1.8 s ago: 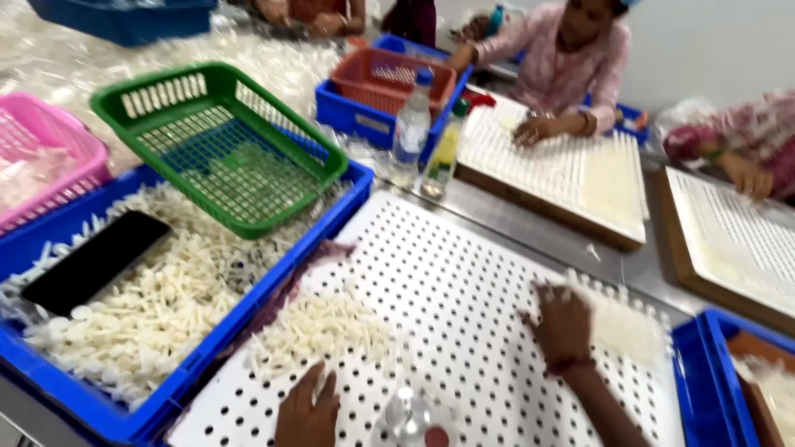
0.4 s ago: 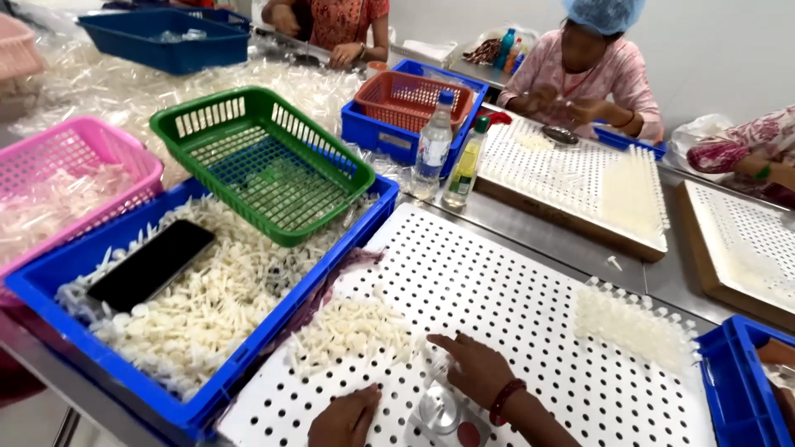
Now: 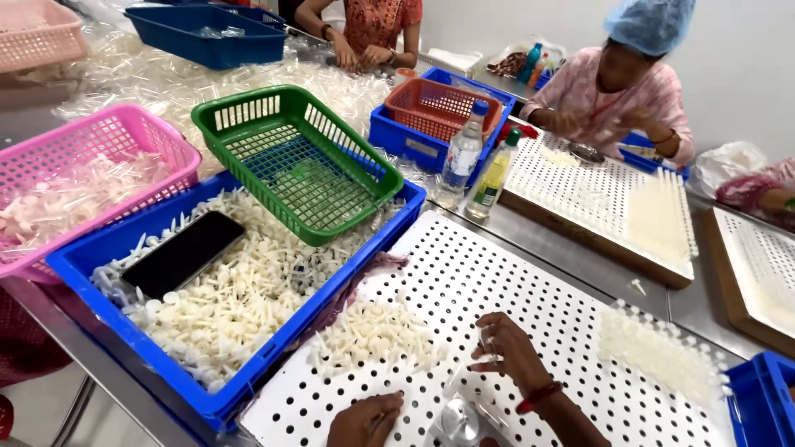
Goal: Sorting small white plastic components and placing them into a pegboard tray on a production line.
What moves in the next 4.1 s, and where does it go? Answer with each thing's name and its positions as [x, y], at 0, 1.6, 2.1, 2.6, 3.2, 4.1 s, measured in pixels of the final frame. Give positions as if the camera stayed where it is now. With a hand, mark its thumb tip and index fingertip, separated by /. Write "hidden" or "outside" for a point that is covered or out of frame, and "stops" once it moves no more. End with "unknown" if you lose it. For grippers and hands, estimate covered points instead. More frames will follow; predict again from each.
clear plastic tube: [482, 338] hidden [460, 327] outside [504, 444] outside
right hand: [487, 324]/[480, 332] [315, 116]/[310, 132] [449, 327]/[432, 318] outside/[538, 435] outside/[492, 421] outside

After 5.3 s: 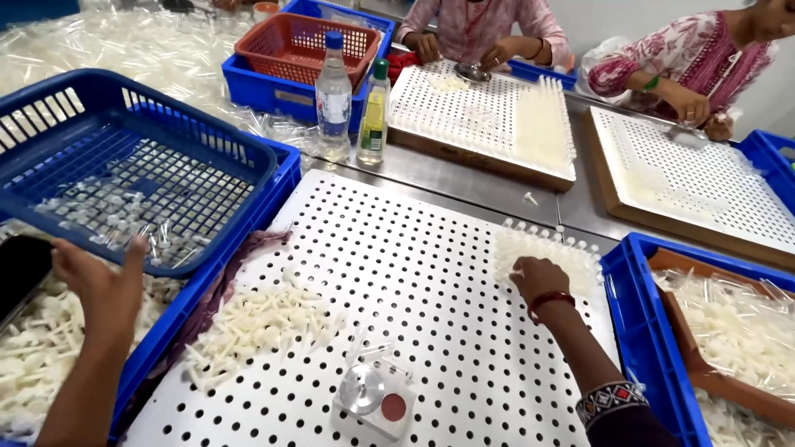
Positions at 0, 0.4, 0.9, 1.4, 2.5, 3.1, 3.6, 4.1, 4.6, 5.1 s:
dark blue perforated basket: [124, 171] [114, 161] [240, 123] [351, 147] [376, 236] [118, 106] [141, 160] stops
clear plastic tube: hidden hidden hidden hidden hidden hidden hidden [349, 254] [417, 316] [411, 400]
left hand: [148, 247]/[98, 227] [120, 248]/[117, 239] [182, 199]/[171, 179] [261, 212]/[249, 175] [247, 295]/[208, 235] [90, 204]/[80, 188] [163, 241]/[114, 227] [292, 343]/[289, 315] [245, 409]/[264, 376] outside
right hand: [510, 278]/[515, 269] [476, 315]/[481, 293] [415, 241]/[403, 241] [391, 244]/[386, 247] [400, 262]/[396, 260] [325, 289]/[327, 273] [336, 289]/[336, 270] [361, 258]/[349, 248] [405, 324]/[408, 309] [419, 414]/[414, 386]

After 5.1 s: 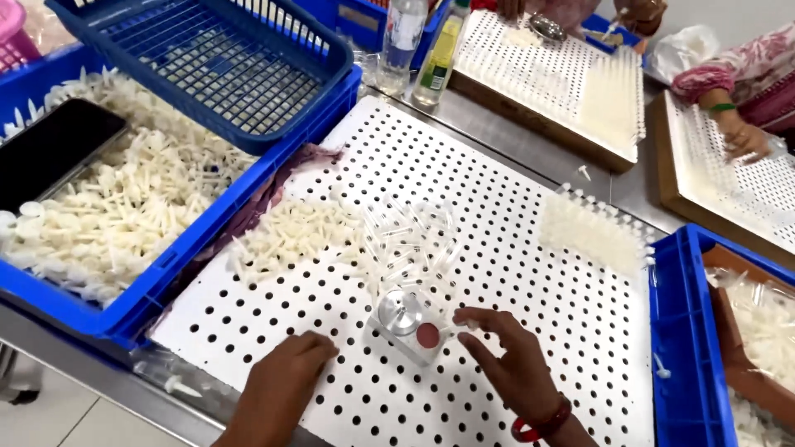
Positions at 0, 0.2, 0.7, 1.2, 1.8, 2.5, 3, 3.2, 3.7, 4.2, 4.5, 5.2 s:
clear plastic tube: [457, 328] [451, 327] [448, 325] [443, 369] [583, 261] hidden hidden hidden hidden hidden hidden hidden
white plastic spike: hidden hidden [386, 362] [418, 366] [583, 263] hidden hidden hidden hidden hidden hidden hidden
clear plastic tube: hidden hidden hidden hidden hidden hidden [448, 204] [481, 273] [436, 333] [421, 364] [448, 332] [455, 250]
white plastic spike: hidden hidden hidden hidden hidden hidden hidden hidden [360, 373] [406, 364] [400, 355] [420, 271]
left hand: [322, 365]/[333, 351] [324, 379]/[337, 362] [385, 369]/[387, 360] [410, 372]/[418, 362] [329, 283]/[332, 254] [296, 304]/[299, 290] [313, 297]/[312, 295] [318, 324]/[318, 318] [353, 383]/[360, 381] [400, 373]/[405, 365] [391, 369]/[401, 347] [402, 276]/[423, 262]
right hand: [463, 341]/[462, 316] [454, 344]/[447, 311] [445, 339]/[445, 313] [448, 378]/[445, 360] [576, 263]/[580, 259] [595, 252]/[605, 246] [446, 220]/[449, 201] [468, 287]/[468, 261] [442, 352]/[433, 316] [434, 366]/[430, 349] [463, 344]/[460, 329] [478, 237]/[464, 238]

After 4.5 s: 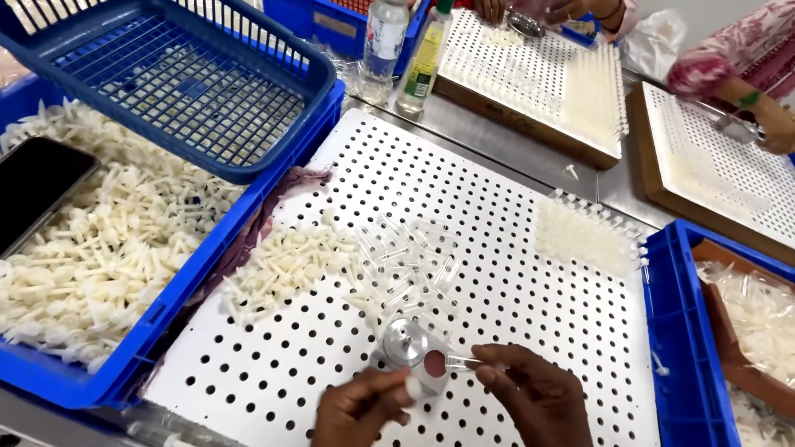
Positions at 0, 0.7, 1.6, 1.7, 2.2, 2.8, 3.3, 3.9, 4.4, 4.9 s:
clear plastic tube: [462, 363] [475, 297] [323, 353] [304, 365] hidden hidden hidden hidden hidden hidden
white plastic spike: [414, 387] [436, 312] [254, 389] [221, 410] outside [271, 383] [302, 403] [359, 424] [400, 407] [447, 400]
clear plastic tube: hidden hidden hidden hidden hidden hidden [474, 373] [457, 384] [459, 397] [472, 404]
left hand: [406, 403]/[414, 379] [418, 320]/[437, 301] [255, 414]/[248, 385] [215, 436]/[209, 408] outside [265, 399]/[263, 377] [293, 415]/[292, 397] [351, 433]/[354, 413] [400, 423]/[404, 400] [413, 409]/[419, 394]
right hand: [479, 376]/[474, 359] [499, 285]/[483, 282] [341, 360]/[335, 344] [316, 372]/[310, 354] outside/[203, 424] [480, 358]/[487, 341] [475, 378]/[475, 364] [468, 396]/[462, 365] [466, 408]/[463, 388] [492, 402]/[484, 386]

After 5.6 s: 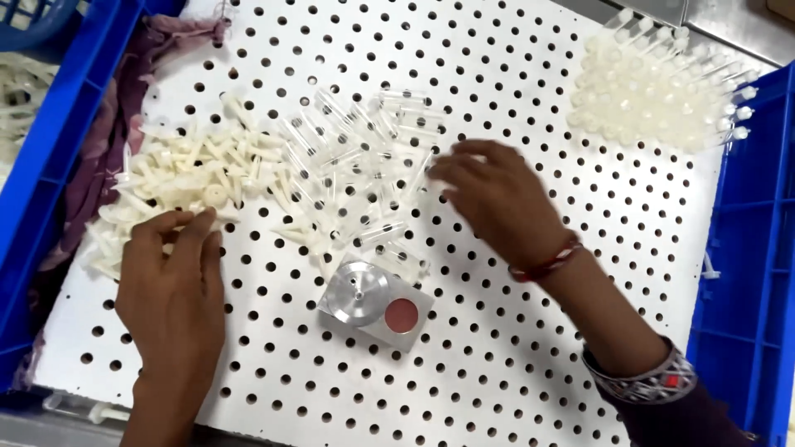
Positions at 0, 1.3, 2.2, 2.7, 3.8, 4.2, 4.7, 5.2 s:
clear plastic tube: [429, 174] [425, 365] [659, 167] hidden hidden hidden hidden hidden
white plastic spike: [219, 216] [389, 357] [659, 171] hidden hidden hidden hidden hidden
clear plastic tube: hidden hidden hidden [448, 308] [433, 314] [697, 145] hidden hidden
white plastic spike: hidden hidden [275, 311] [312, 300] [398, 343] [696, 149] hidden hidden
clear plastic tube: hidden hidden hidden hidden hidden hidden [522, 144] [417, 316]
white plastic spike: hidden hidden hidden hidden hidden [294, 222] [255, 250] [333, 361]
left hand: [215, 242]/[209, 216] [369, 365]/[385, 343] [263, 322]/[246, 286] [292, 336]/[302, 300] [362, 349]/[376, 327] [294, 255]/[291, 224] [246, 285]/[254, 256] [317, 394]/[332, 370]
right hand: [452, 194]/[440, 171] [423, 381]/[426, 351] [611, 168]/[636, 137] [452, 316]/[452, 293] [456, 305]/[441, 285] [657, 150]/[685, 144] [506, 161]/[508, 125] [424, 331]/[409, 301]

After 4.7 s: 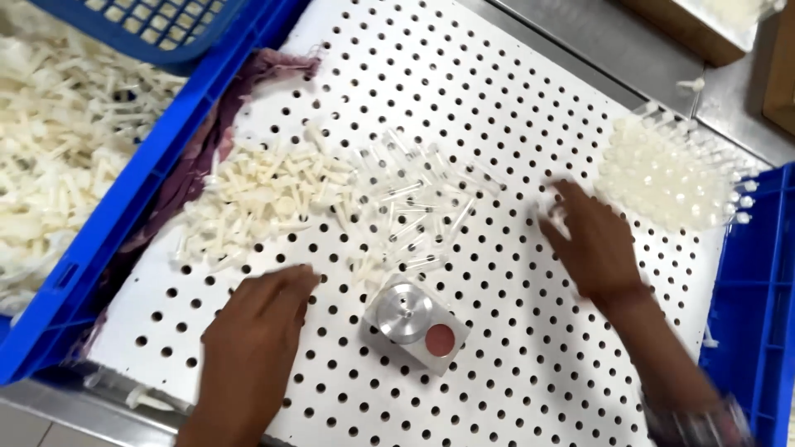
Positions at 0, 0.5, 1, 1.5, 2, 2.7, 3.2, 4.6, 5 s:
clear plastic tube: [553, 211] [458, 355] [438, 397] [704, 238] hidden hidden hidden hidden hidden
white plastic spike: [316, 276] [373, 390] [412, 391] [701, 240] hidden hidden hidden hidden hidden
clear plastic tube: hidden hidden hidden hidden [500, 205] [457, 370] [462, 375] hidden hidden
white plastic spike: hidden hidden hidden hidden [298, 285] [386, 400] [443, 388] hidden hidden
left hand: [303, 307]/[315, 281] [355, 420]/[371, 398] [402, 399]/[418, 375] [355, 280]/[350, 242] [299, 321]/[302, 292] [375, 419]/[382, 394] [415, 400]/[436, 378] [308, 398]/[336, 367] [376, 407]/[383, 390]
right hand: [537, 224]/[541, 193] [461, 370]/[454, 339] [448, 415]/[457, 384] [694, 236]/[710, 238] [501, 221]/[503, 197] [454, 393]/[458, 361] [481, 377]/[474, 354] [439, 369]/[429, 334] [452, 365]/[443, 329]

